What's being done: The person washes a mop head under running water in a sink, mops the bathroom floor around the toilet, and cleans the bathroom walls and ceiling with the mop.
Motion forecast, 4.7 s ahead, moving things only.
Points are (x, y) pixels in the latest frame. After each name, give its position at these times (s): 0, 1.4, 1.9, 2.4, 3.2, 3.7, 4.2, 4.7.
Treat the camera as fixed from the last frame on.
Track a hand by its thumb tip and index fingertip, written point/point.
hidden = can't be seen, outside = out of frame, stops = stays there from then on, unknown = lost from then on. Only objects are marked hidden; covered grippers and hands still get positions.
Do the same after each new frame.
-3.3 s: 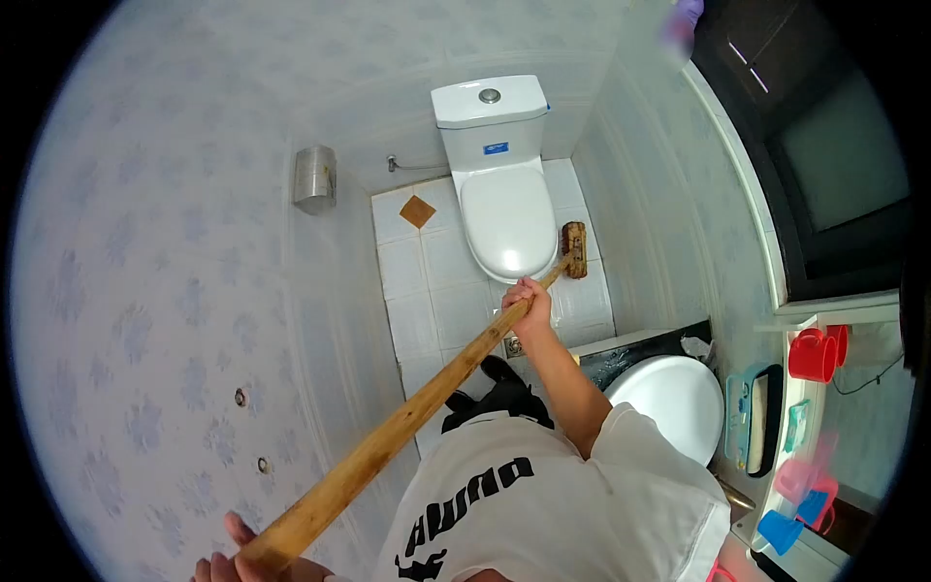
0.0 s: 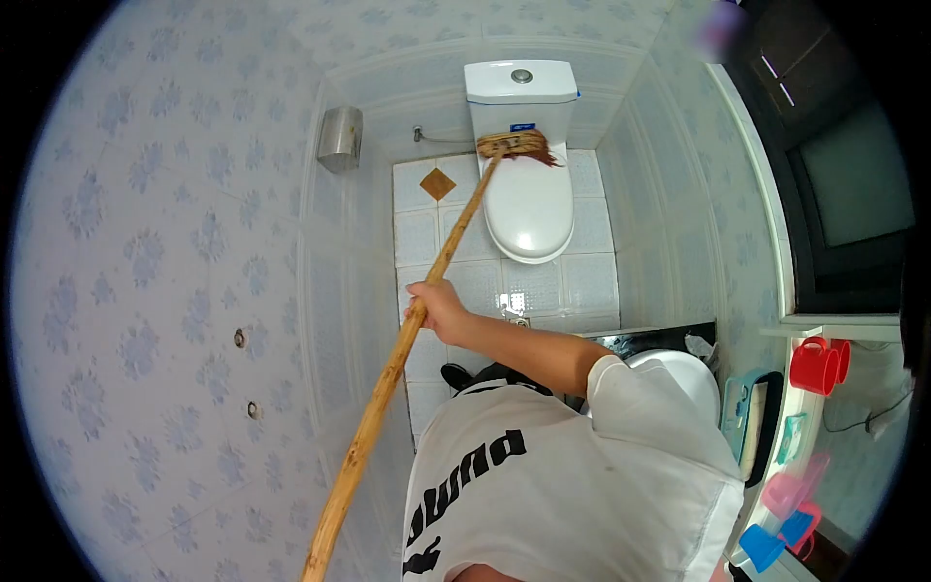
wooden-handled mop: hidden hidden hidden (443, 314) (440, 374) (397, 388) (357, 400) (322, 410)

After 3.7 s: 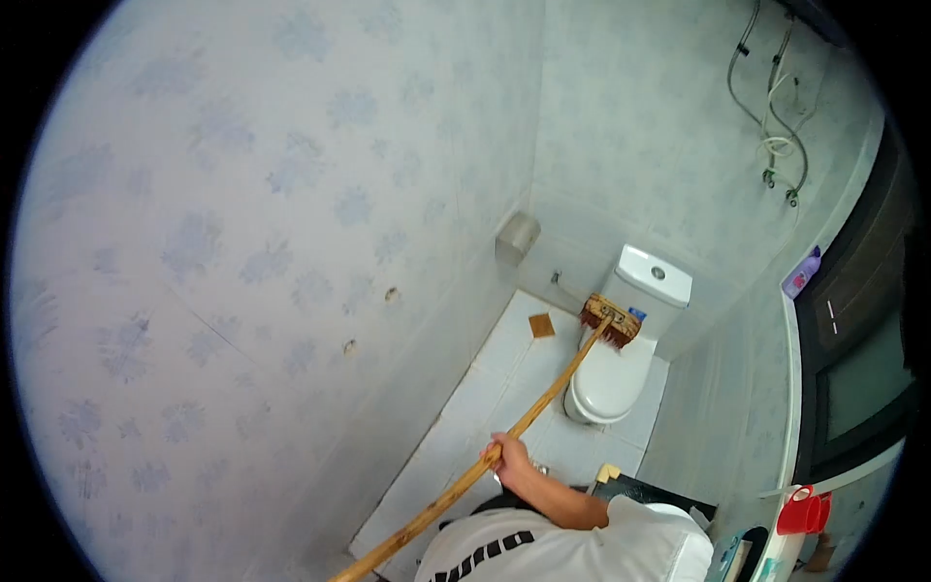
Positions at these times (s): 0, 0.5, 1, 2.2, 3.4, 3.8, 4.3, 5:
wooden-handled mop: (533, 397) (497, 387) (460, 377) (420, 453) (378, 504) (377, 484) (371, 494) (442, 389)

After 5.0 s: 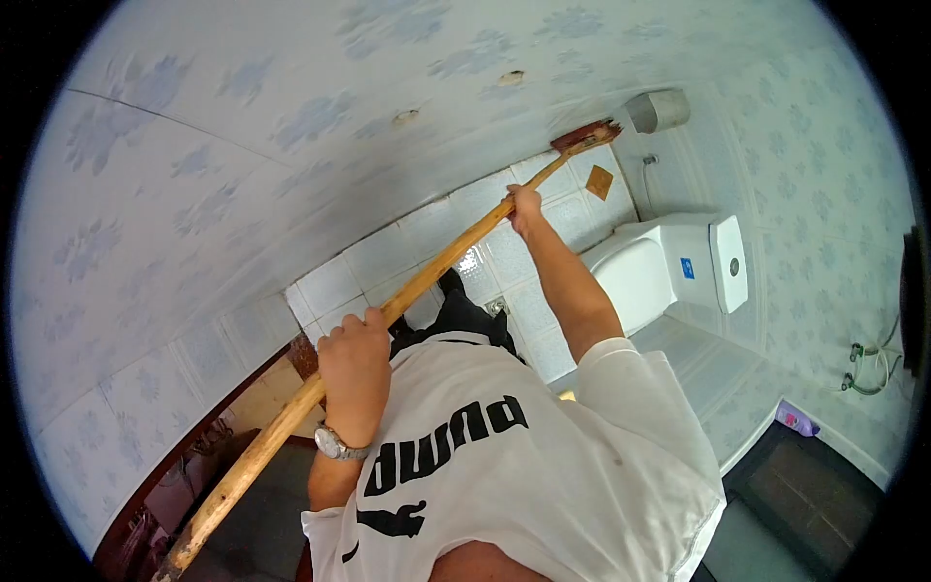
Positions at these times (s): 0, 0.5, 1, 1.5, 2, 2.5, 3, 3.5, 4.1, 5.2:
wooden-handled mop: (480, 228) (358, 299) (283, 389) (274, 402) (331, 420) (450, 419) (353, 460) (350, 445) (362, 437) (358, 430)
left hand: (365, 340)/(368, 334) (257, 451)/(257, 449) (238, 511)/(235, 511) (272, 545)/(264, 545) (404, 534)/(400, 536) (495, 577)/(491, 580) outside outside outside (620, 538)/(623, 546)
right hand: (506, 185)/(508, 189) (372, 265)/(376, 268) (312, 326)/(320, 328) (292, 358)/(297, 355) (324, 372)/(324, 367) (418, 337)/(420, 332) (357, 369)/(358, 364) (332, 382)/(332, 377) (335, 365)/(335, 362) (336, 378)/(334, 373)

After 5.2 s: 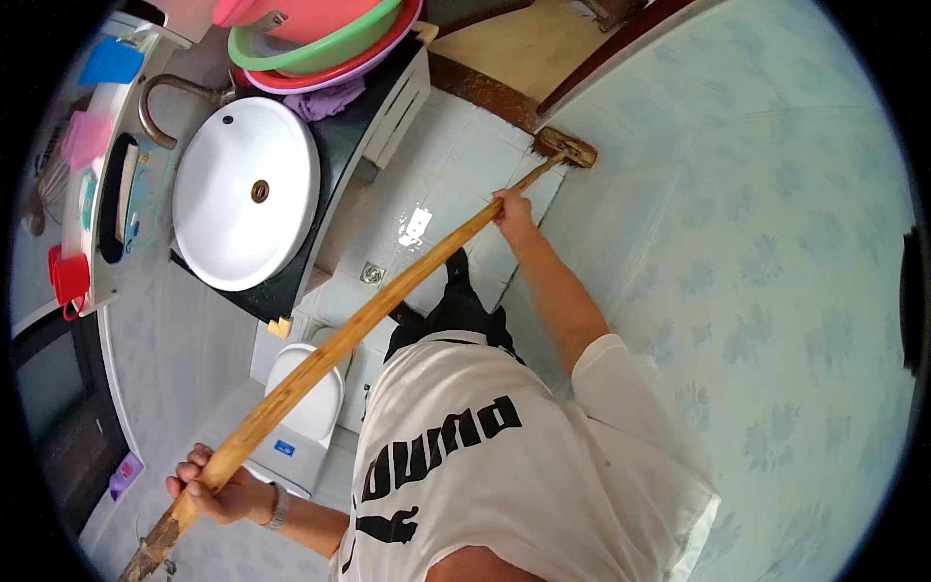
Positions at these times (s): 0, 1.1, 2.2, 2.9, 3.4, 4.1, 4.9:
wooden-handled mop: (458, 237) (447, 282) (516, 232) hidden hidden hidden hidden
left hand: (192, 488)/(176, 480) (202, 439)/(207, 442) (251, 403)/(247, 406) (368, 338)/(364, 332) (420, 307)/(412, 284) (435, 243)/(423, 252) (417, 276)/(408, 292)
right hand: (495, 191)/(500, 194) (405, 365)/(422, 350) (430, 302)/(448, 288) unknown

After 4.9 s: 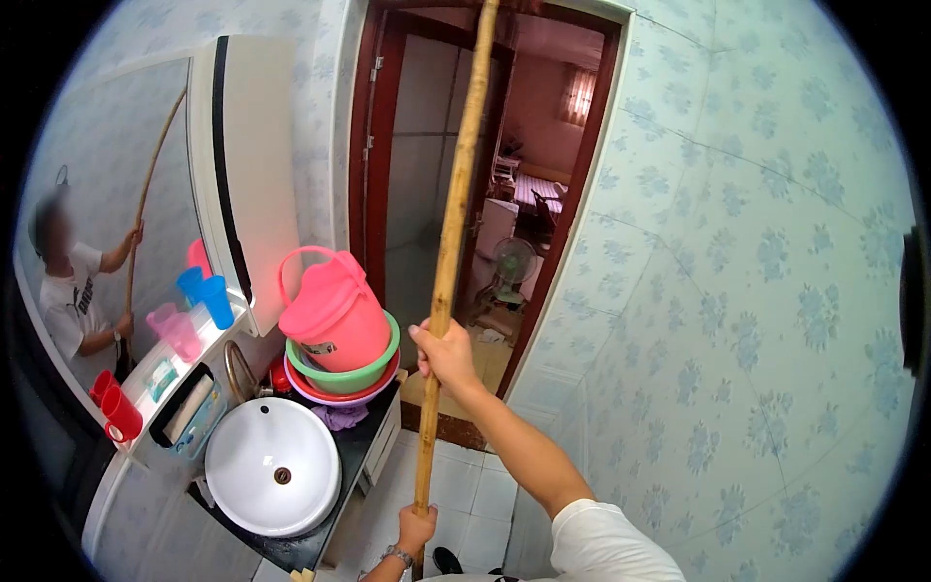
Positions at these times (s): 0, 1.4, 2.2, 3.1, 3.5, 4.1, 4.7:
wooden-handled mop: (449, 255) (351, 235) (368, 312) (405, 269) (417, 264) (408, 275) (398, 275)
left hand: (434, 505)/(429, 518) (403, 453)/(401, 468) (418, 441)/(419, 455) (431, 466)/(421, 475) (417, 497)/(407, 505) (432, 441)/(420, 449) (441, 399)/(420, 403)
right hand: (414, 329)/(423, 331) (331, 260)/(341, 270) (435, 454)/(435, 444) (452, 497)/(458, 501) (472, 523)/(501, 537) (472, 514)/(482, 519) (473, 514)/(483, 517)

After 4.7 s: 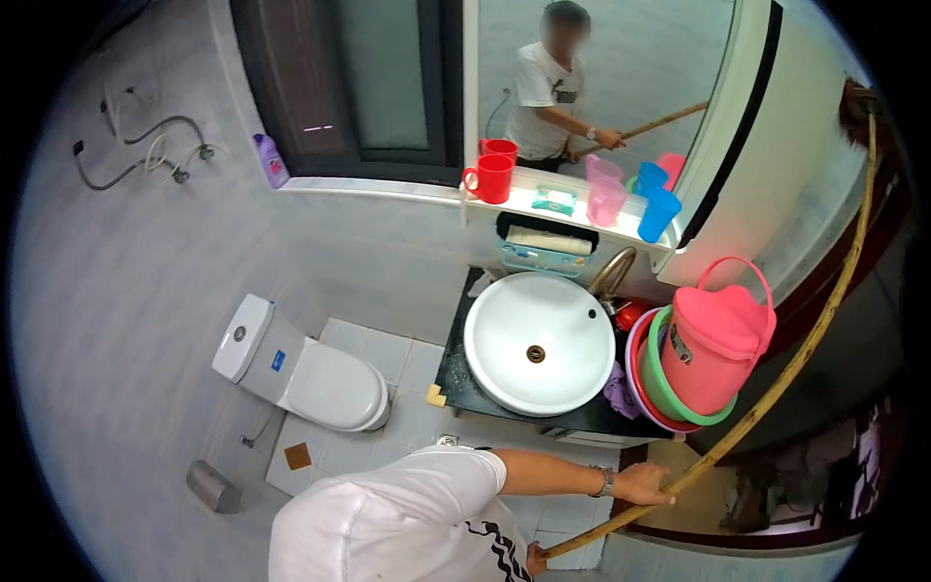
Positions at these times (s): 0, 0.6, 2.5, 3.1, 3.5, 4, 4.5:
wooden-handled mop: (778, 388) (792, 374) (827, 267) (783, 201) (740, 267) (737, 291) (721, 268)
left hand: (670, 502)/(661, 479) (684, 495)/(673, 490) (752, 446)/(738, 447) (800, 287)/(791, 275) (764, 326)/(733, 313) (719, 371)/(693, 331) (689, 400)/(675, 369)
right hand: (537, 546)/(534, 554) (539, 538)/(532, 545) (635, 505)/(634, 509) (670, 408)/(675, 408) (635, 458)/(636, 464) (610, 472)/(608, 481) (588, 487)/(589, 495)

